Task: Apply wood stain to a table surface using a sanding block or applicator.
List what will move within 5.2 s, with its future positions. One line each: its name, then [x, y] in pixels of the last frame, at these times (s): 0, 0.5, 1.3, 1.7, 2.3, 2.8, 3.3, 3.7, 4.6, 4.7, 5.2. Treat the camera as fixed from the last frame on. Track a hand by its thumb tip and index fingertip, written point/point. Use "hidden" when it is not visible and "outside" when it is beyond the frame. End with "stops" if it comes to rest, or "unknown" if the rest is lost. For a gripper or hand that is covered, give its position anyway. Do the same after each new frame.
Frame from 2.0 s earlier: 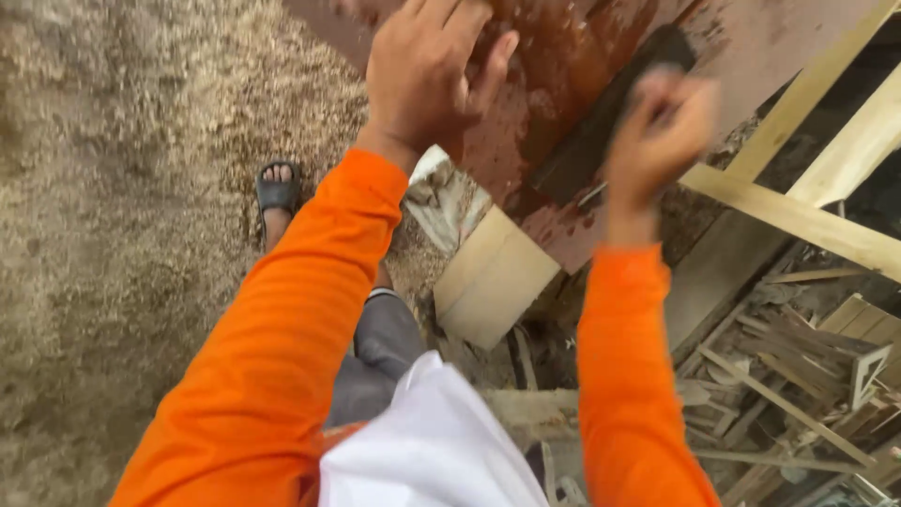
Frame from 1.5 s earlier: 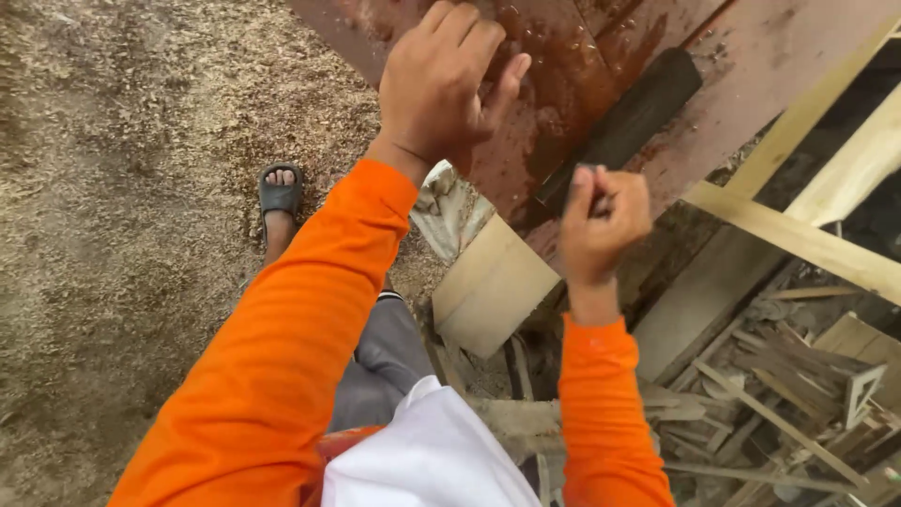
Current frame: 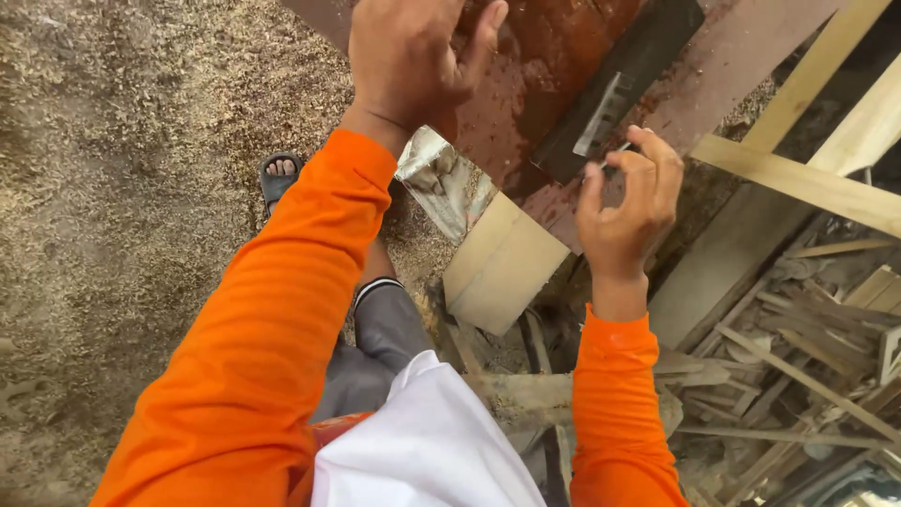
slotted metal planer blade: [602, 115] hidden hidden hidden [563, 188] [494, 63] outside [199, 203] [218, 276] [222, 282] [263, 344]
right hand: [608, 162]/[622, 160] [617, 112]/[652, 58] [610, 106]/[652, 54] [588, 124]/[627, 78] [546, 221]/[568, 190] outside outside [247, 197]/[263, 183] [259, 307]/[276, 296] [261, 312]/[284, 310] [312, 360]/[318, 391]

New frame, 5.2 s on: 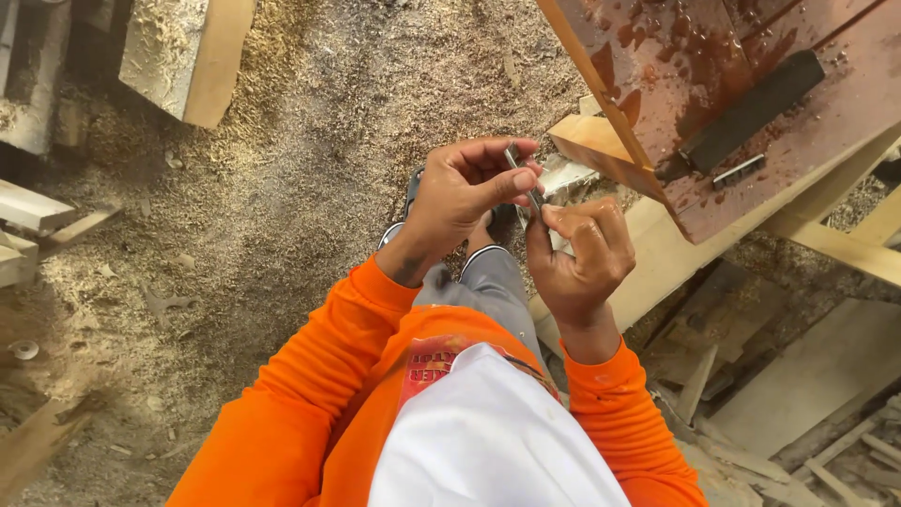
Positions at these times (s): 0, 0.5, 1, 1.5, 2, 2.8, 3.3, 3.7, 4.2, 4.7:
slotted metal planer blade: [525, 180] [546, 197] [597, 196] [610, 224] [618, 231] [757, 135] [804, 110] [794, 99] [729, 151] [704, 170]
left hand: [525, 174]/[534, 146] [538, 193]/[550, 160] [565, 188]/[564, 194] [587, 228]/[581, 230] [611, 242]/[604, 244] unknown
right hand: [539, 210]/[551, 217] [553, 219]/[568, 230] [614, 209]/[621, 208] [628, 217]/[624, 213] [634, 219]/[626, 209] [778, 111]/[779, 115] [815, 91]/[818, 110] [801, 92]/[799, 114] [735, 148]/[734, 168] [725, 152]/[723, 176]

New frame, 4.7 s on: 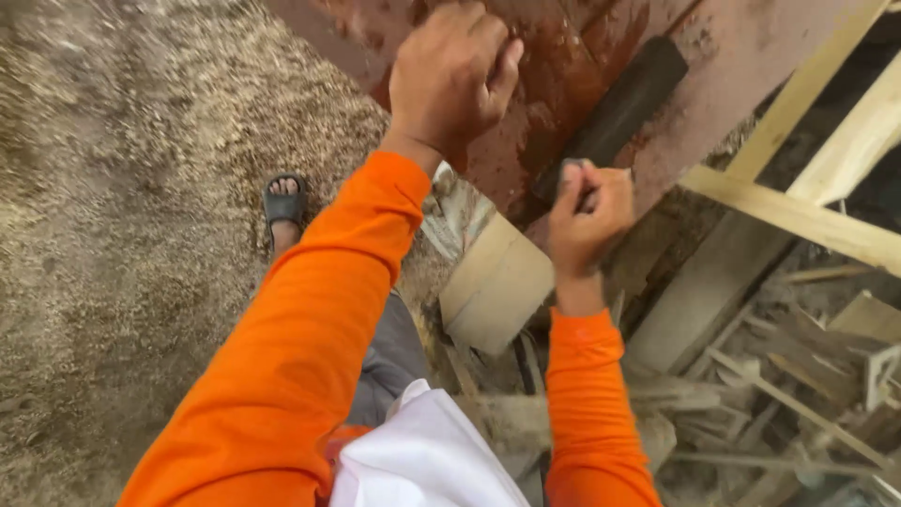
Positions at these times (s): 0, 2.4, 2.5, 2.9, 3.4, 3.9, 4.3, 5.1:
slotted metal planer blade: [567, 173] [579, 163] [630, 108] [657, 85] [674, 72] [647, 104] [601, 151] [623, 138]
right hand: [585, 152]/[589, 176] [600, 141]/[600, 161] [634, 109]/[633, 127] [652, 93]/[649, 118] [661, 92]/[659, 115] [639, 114]/[637, 132] [620, 135]/[618, 154] [620, 138]/[619, 167]

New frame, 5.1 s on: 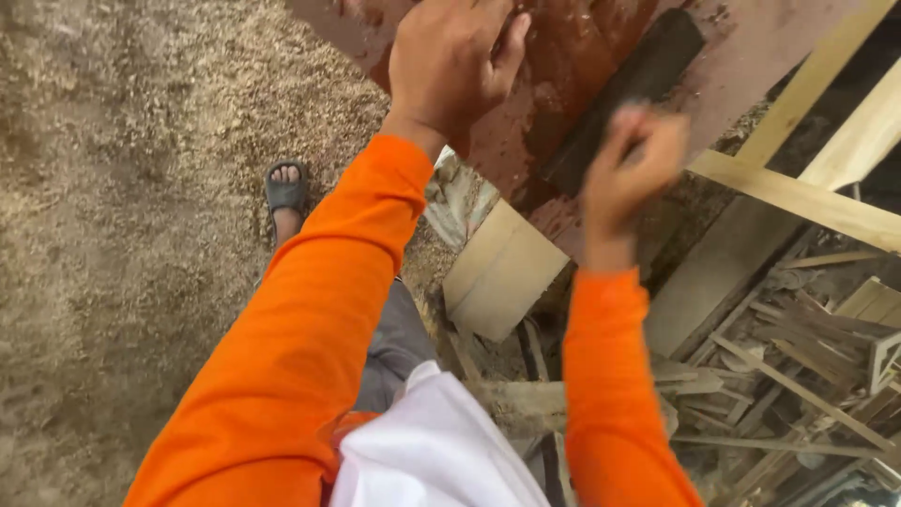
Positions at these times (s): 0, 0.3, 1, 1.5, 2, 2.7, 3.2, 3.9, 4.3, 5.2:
slotted metal planer blade: [628, 113] [695, 32] [598, 132] [626, 131] hidden hidden hidden hidden hidden hidden
right hand: [624, 113]/[624, 144] [692, 43]/[682, 71] [609, 119]/[611, 133] [623, 159]/[633, 159] [610, 133]/[644, 84] [675, 75]/[732, 23] [650, 87]/[703, 37] [614, 140]/[660, 94] [626, 104]/[672, 56] [589, 164]/[633, 117]

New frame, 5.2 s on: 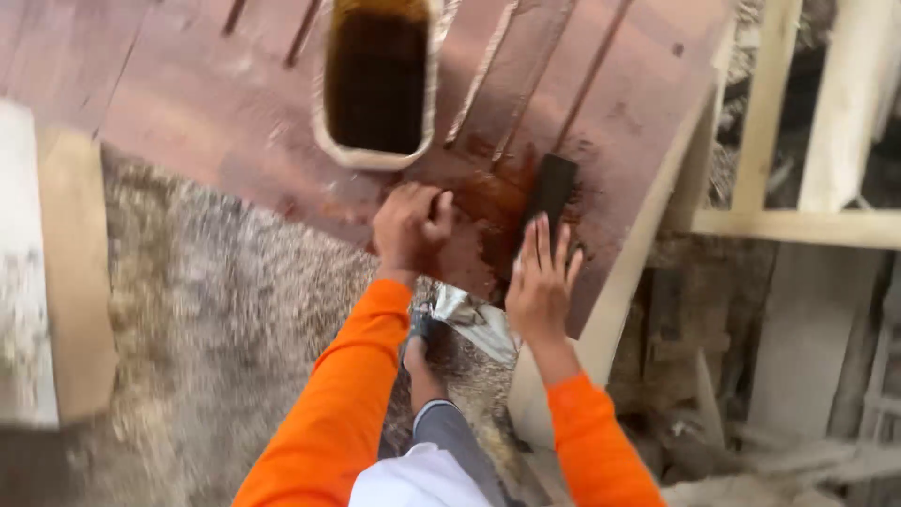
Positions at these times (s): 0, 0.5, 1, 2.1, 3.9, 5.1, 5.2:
right hand: [514, 250]/[526, 210] [527, 201]/[542, 165] [519, 192]/[541, 157] [517, 185]/[529, 195] [504, 192]/[515, 204] [559, 122]/[573, 131] [542, 183]/[554, 187]

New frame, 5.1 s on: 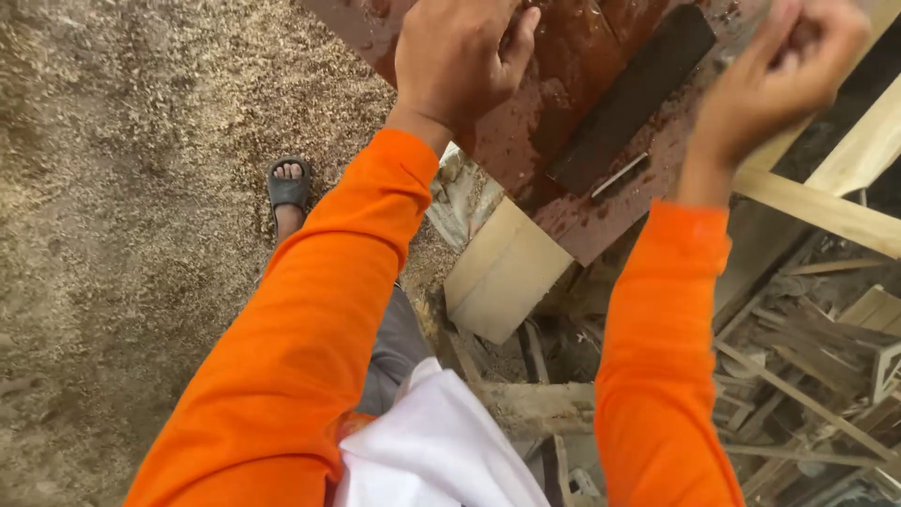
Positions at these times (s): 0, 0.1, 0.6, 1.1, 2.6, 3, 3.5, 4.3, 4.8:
slotted metal planer blade: hidden hidden [589, 155] [599, 158] [572, 161] [584, 86] stops
slotted metal planer blade: [619, 176] [619, 176] [619, 176] [619, 176] hidden [629, 190] [611, 149] hidden hidden
left hand: [534, 6]/outside [532, 3]/outside [536, 14]/[526, 7] [543, 12]/[519, 16] [549, 24]/[526, 30] [537, 26]/[523, 38] [539, 34]/[525, 38] [544, 18]/[518, 25] outside
right hand: [791, 1]/[787, 25] [712, 89]/[716, 101] [588, 185]/[618, 144] [561, 185]/[593, 171] [599, 134]/[597, 110] [601, 212]/[662, 174] [623, 149]/[657, 127] [670, 73]/[728, 17] [564, 134]/[607, 83]

